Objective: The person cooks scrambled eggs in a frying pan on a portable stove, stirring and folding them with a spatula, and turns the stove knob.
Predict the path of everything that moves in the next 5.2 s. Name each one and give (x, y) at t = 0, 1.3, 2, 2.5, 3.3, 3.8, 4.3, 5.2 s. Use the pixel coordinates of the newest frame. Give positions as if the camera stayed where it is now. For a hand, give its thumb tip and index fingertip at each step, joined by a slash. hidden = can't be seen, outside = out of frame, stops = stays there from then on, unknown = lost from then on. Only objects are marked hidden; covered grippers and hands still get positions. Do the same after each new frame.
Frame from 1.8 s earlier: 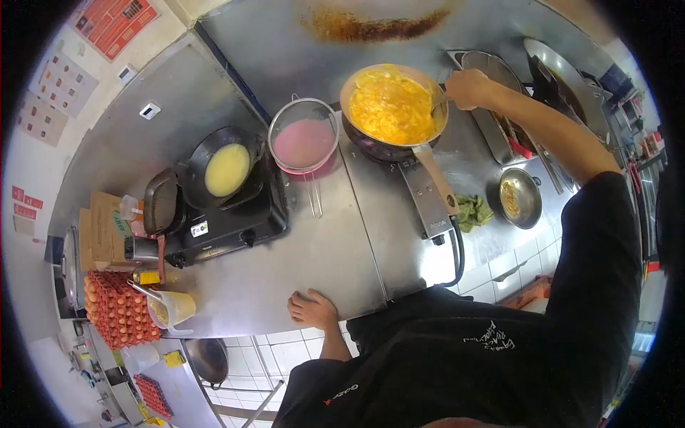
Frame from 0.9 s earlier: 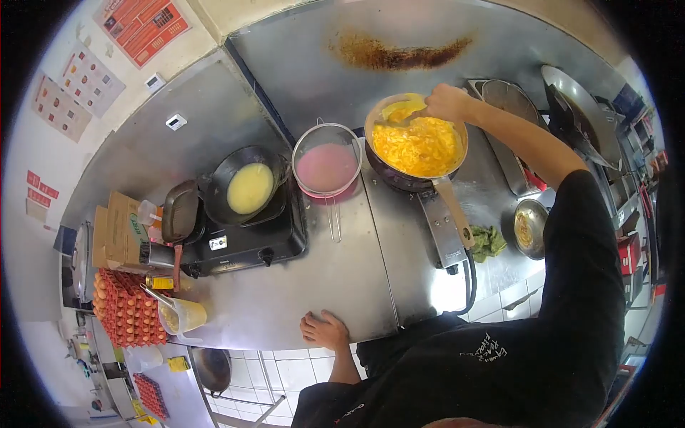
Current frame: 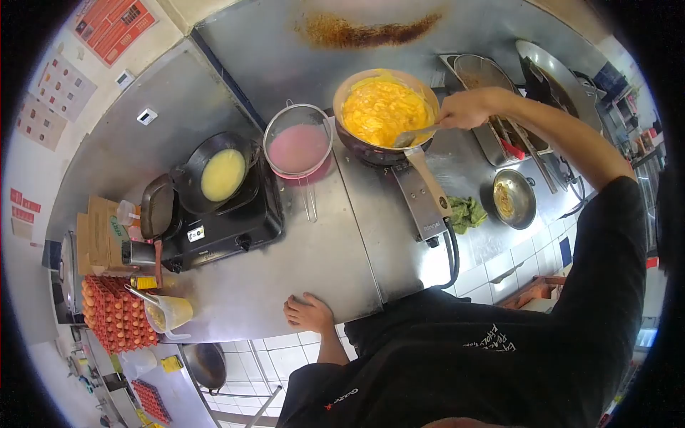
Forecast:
grey slotted spatula: (418, 133) (421, 115) (403, 98) (414, 122) (391, 104) (397, 121) (404, 134) (399, 111)
right hand: (444, 124)/(448, 129) (456, 113)/(444, 113) (425, 105)/(412, 100) (436, 117)/(427, 120) (414, 109)/(403, 106) (420, 126)/(406, 120) (434, 129)/(427, 129) (420, 108)/(410, 109)

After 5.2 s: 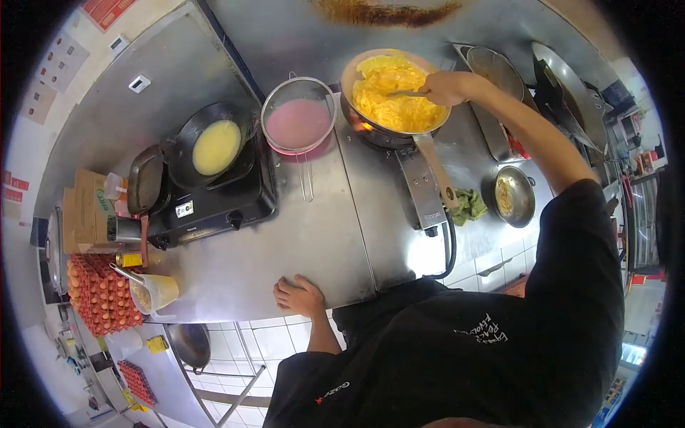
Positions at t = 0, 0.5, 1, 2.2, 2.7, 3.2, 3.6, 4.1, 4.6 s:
grey slotted spatula: (411, 94) (444, 110) (415, 62) (429, 118) (382, 82) (421, 105) (433, 120) (401, 80) (425, 107)
right hand: (435, 94)/(423, 93) (469, 105)/(466, 107) (439, 65)/(422, 63) (458, 118)/(455, 123) (404, 95)/(407, 99) (443, 103)/(445, 106) (458, 121)/(457, 122) (423, 93)/(413, 89) (449, 102)/(450, 106)

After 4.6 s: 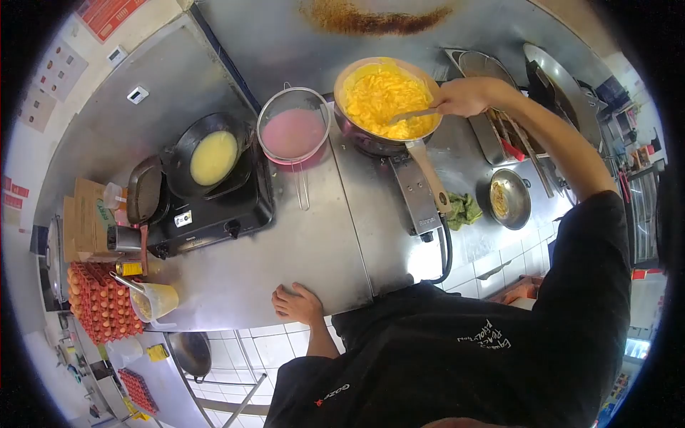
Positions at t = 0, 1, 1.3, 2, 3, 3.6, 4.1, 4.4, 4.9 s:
grey slotted spatula: (416, 113) (392, 98) (416, 102) (410, 70) (381, 115) (393, 87) (403, 106) (404, 121) (420, 98)
right hand: (440, 108)/(441, 112) (413, 104)/(412, 104) (442, 99)/(436, 99) (434, 72)/(420, 70) (412, 113)/(384, 111) (424, 87)/(427, 89) (424, 109)/(417, 106) (426, 123)/(420, 120) (443, 96)/(442, 98)

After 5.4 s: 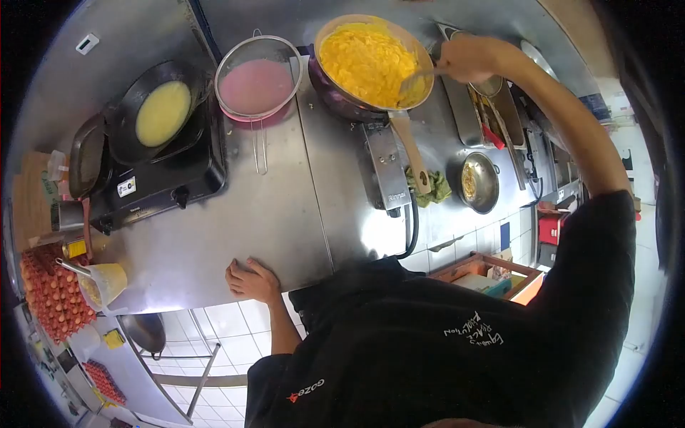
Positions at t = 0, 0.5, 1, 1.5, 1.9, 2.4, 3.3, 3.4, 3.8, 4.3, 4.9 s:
grey slotted spatula: (425, 74) (427, 80) (432, 55) (392, 49) (400, 92) (394, 74) (388, 71) (397, 80) (369, 45) (397, 68) (422, 100)
right hand: (453, 70)/(452, 72) (455, 75)/(454, 78) (461, 63)/(464, 65) (416, 59)/(411, 58) (436, 118)/(421, 98) (427, 93)/(418, 82) (423, 80)/(416, 68) (446, 87)/(434, 69) (402, 57)/(379, 43) (424, 76)/(421, 70) (453, 108)/(453, 108)

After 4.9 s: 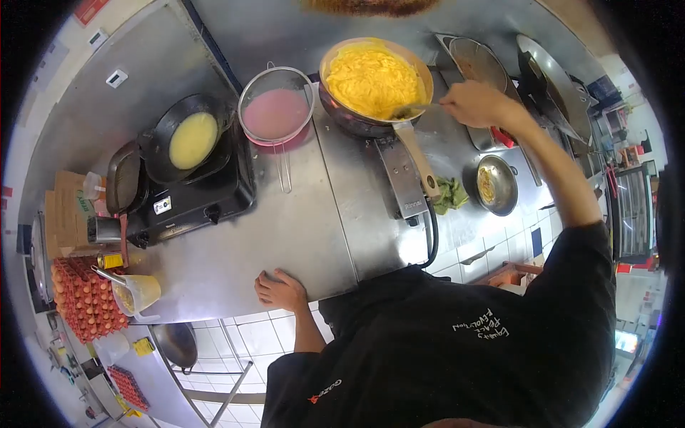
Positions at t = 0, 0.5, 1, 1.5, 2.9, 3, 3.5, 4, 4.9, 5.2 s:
grey slotted spatula: (418, 108) (421, 77) (431, 72) (400, 75) (364, 82) (373, 85) (376, 62) (402, 95) (416, 84) (416, 78)
right hand: (446, 111)/(449, 111) (444, 85)/(445, 86) (462, 85)/(465, 85) (431, 84)/(426, 85) (394, 94)/(394, 93) (404, 88)/(399, 82) (406, 68)/(410, 67) (422, 93)/(421, 92) (438, 88)/(441, 87) (440, 80)/(443, 78)

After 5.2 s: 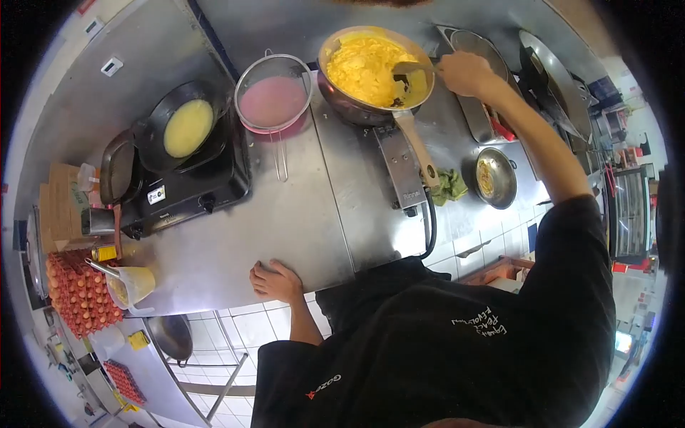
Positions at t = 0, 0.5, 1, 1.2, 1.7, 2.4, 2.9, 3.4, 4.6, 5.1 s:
grey slotted spatula: (417, 66) (403, 58) (396, 80) (405, 97) (373, 78) (358, 77) (398, 81) (400, 73) (420, 60) (398, 63)
right hand: (442, 69)/(445, 68) (417, 57)/(422, 69) (423, 96)/(419, 89) (434, 105)/(424, 96) (408, 90)/(402, 86) (393, 81)/(376, 74) (421, 84)/(424, 83) (426, 78)/(423, 70) (443, 56)/(448, 59) (434, 73)/(428, 71)

